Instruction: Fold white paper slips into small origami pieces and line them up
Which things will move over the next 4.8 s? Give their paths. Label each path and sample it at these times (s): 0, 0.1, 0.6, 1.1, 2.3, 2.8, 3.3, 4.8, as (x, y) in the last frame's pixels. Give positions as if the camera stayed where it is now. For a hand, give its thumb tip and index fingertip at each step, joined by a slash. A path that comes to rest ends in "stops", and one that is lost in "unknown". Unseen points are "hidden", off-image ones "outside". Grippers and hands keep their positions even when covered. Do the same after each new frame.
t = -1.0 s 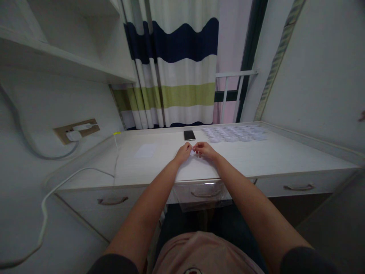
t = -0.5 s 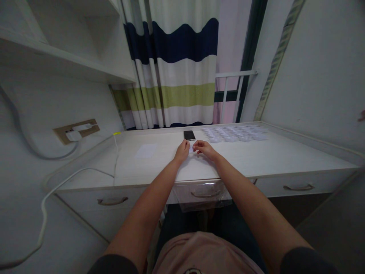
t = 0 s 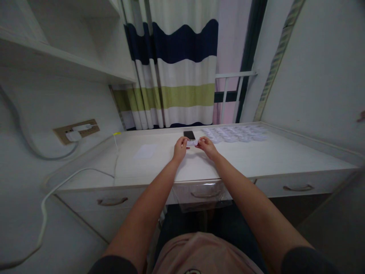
left hand: (188, 140)/(188, 141) (192, 142)/(189, 142) (193, 144)/(187, 145) (192, 145)/(189, 143) (194, 150)/(193, 149) (193, 148)/(193, 147) (192, 150)/(193, 149) (195, 148)/(192, 146)
right hand: (198, 140)/(200, 141) (198, 140)/(200, 140) (197, 141)/(199, 139) (196, 142)/(198, 142) (195, 151)/(195, 150) stops

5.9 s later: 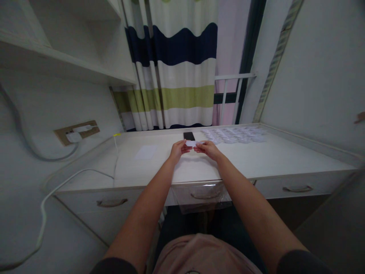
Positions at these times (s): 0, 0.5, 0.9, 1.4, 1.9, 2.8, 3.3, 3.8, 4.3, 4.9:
left hand: (187, 139)/(189, 142) (186, 139)/(187, 141) (190, 143)/(190, 140) (193, 146)/(192, 144) stops

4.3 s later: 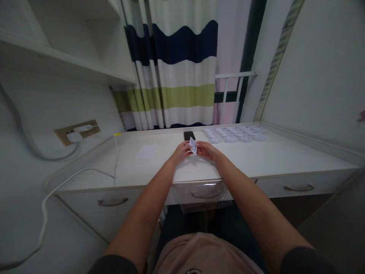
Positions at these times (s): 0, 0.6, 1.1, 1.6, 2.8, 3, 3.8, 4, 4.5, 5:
white origami paper boat: (193, 146) (194, 145) (194, 146) (193, 142) (215, 131) (231, 127) (271, 127) (272, 131) stops
left hand: (192, 147)/(192, 143) (192, 146)/(192, 142) (190, 142)/(190, 143) (187, 141)/(188, 142) (211, 129)/(209, 130) (228, 127)/(225, 126) (264, 129)/(266, 129) (265, 131)/(267, 132) (268, 133)/(269, 132) (264, 132)/(265, 132)
right hand: (195, 145)/(195, 144) (196, 144)/(196, 144) (196, 142)/(196, 143) (198, 139)/(199, 141) (223, 129)/(224, 129) (239, 126)/(240, 126) (278, 127)/(279, 126) (279, 130)/(280, 129) (279, 132)/(279, 131) (278, 131)/(276, 131)

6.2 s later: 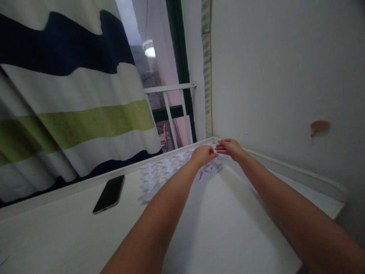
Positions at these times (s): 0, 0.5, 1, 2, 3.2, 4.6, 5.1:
white paper slip: outside outside outside outside (30, 258) outside outside
left hand: (217, 155)/(213, 155) (174, 164)/(176, 168) (84, 216)/(92, 220) outside outside/(23, 266) outside/(43, 261) outside/(38, 270)
right hand: (218, 144)/(218, 143) (175, 154)/(174, 152) (75, 199)/(73, 205) (66, 252)/(51, 270) (43, 259)/(65, 242) outside/(77, 246) outside

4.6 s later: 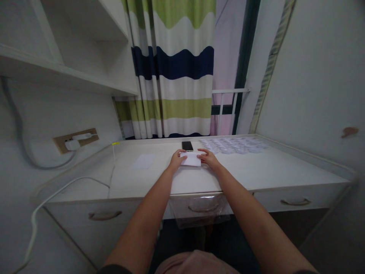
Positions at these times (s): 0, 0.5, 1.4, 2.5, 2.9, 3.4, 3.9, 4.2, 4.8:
white paper slip: (191, 158) (191, 159) (191, 160) (193, 165) (196, 167) (192, 162) (191, 160) (190, 158) (186, 153)
left hand: (188, 157)/(186, 152) (189, 156)/(186, 153) (189, 154)/(187, 155) (193, 157)/(191, 160) (194, 156)/(191, 163) (190, 154)/(189, 158) (187, 151)/(187, 155) (186, 152)/(185, 153) (181, 149)/(181, 150)
right hand: (196, 156)/(197, 151) (195, 157)/(199, 158) (195, 158)/(199, 159) (195, 159)/(195, 159) (194, 159)/(195, 160) (195, 156)/(197, 158) stops

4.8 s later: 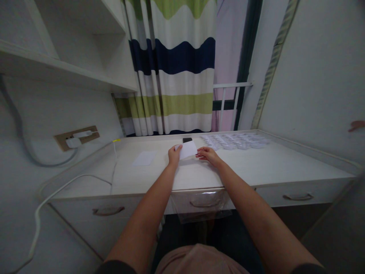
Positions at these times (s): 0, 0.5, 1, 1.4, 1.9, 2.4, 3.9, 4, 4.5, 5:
white paper slip: (187, 149) (187, 149) (189, 151) (191, 152) (195, 151) (195, 155) (193, 157) stops
left hand: (182, 145)/(182, 146) (181, 145)/(181, 145) (183, 146)/(183, 146) (186, 148)/(185, 148) (193, 153)/(190, 152) (190, 153)/(192, 153) (193, 151)/(192, 152) (193, 151)/(192, 153) (191, 151)/(190, 152) (190, 149)/(189, 150)

